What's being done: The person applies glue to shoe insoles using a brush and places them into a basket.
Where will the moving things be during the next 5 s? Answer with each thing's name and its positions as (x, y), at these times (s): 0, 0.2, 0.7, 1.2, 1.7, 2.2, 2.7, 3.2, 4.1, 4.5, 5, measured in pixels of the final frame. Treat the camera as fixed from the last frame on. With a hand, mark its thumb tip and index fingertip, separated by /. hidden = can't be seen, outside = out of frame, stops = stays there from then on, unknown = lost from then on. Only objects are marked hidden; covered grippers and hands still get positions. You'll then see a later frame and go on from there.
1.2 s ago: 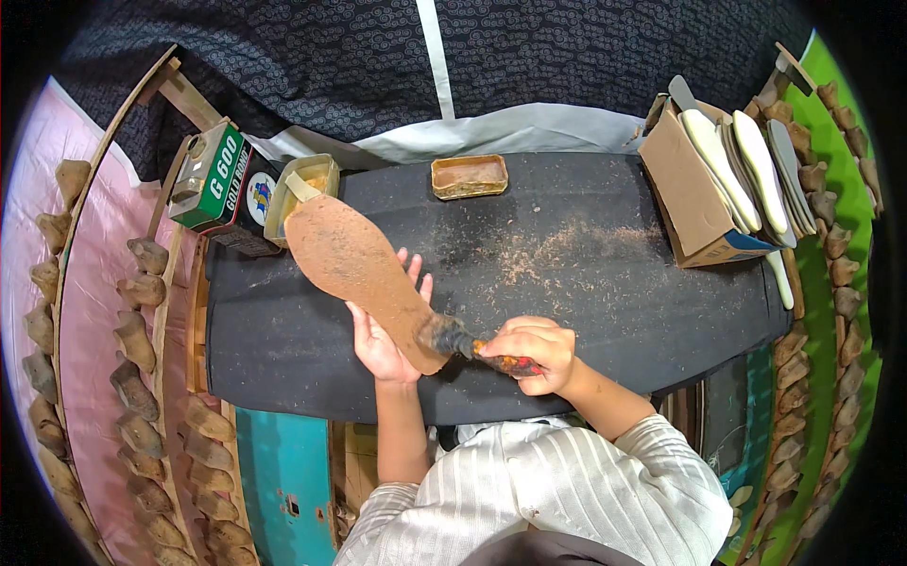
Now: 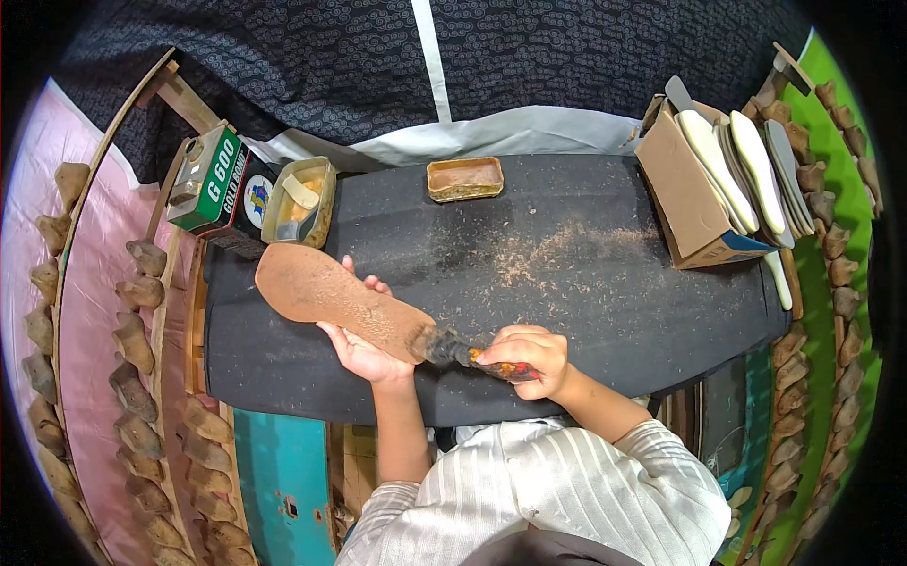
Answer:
brown shoe insole: (340, 300) (336, 301) (342, 300) (342, 304) (337, 309) (350, 306) (368, 297) (363, 296) (361, 294) (378, 285) (362, 291)
glue brush with red handle: (476, 357) (484, 348) (490, 339) (483, 357) (481, 356) (494, 352) (496, 337) (492, 347) (495, 353) (469, 340) (515, 255)
left hand: (318, 317)/(331, 268) (315, 319)/(332, 268) (319, 318)/(339, 269) (319, 321)/(338, 270) (315, 329)/(335, 274) (326, 321)/(343, 273) (343, 310)/(362, 263) (342, 308)/(364, 262) (338, 312)/(359, 266) (359, 306)/(389, 260) (341, 314)/(363, 268)
right hand: (506, 373)/(484, 354) (516, 371)/(495, 348) (525, 355)/(504, 336) (515, 378)/(493, 357) (519, 367)/(494, 352) (529, 363)/(507, 347) (531, 352)/(511, 331) (527, 362)/(504, 343) (532, 344)/(512, 341) (502, 364)/(482, 343) (553, 263)/(531, 254)

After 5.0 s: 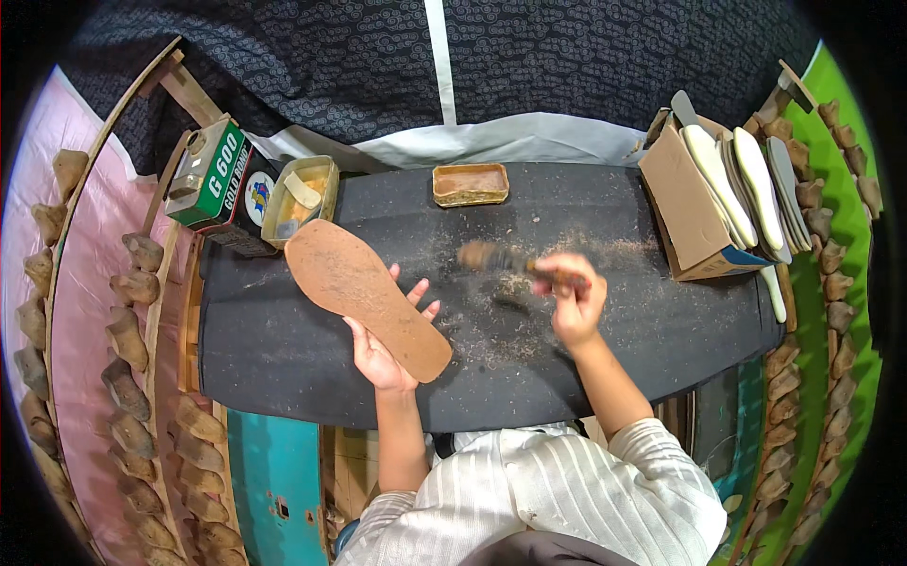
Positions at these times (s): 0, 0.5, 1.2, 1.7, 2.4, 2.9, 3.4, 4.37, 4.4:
brown shoe insole: (366, 294) (381, 302) (421, 288) (470, 296) (480, 406) (468, 529) outside (390, 560) (390, 556)
glue brush with red handle: (524, 265) (494, 179) (500, 188) (500, 188) (500, 188) (500, 188) (500, 188) hidden hidden
left hand: (343, 318)/(367, 271) (358, 323)/(387, 281) (398, 309)/(429, 282) (454, 326)/(454, 303) (490, 446)/(472, 431) (491, 550)/(475, 540) outside outside outside
right hand: (560, 273)/(539, 264) (507, 179)/(503, 175) (548, 204)/(558, 191) (478, 294)/(472, 279) (492, 403)/(479, 389) (472, 527)/(460, 519) outside (392, 528)/(394, 529) (396, 525)/(398, 525)

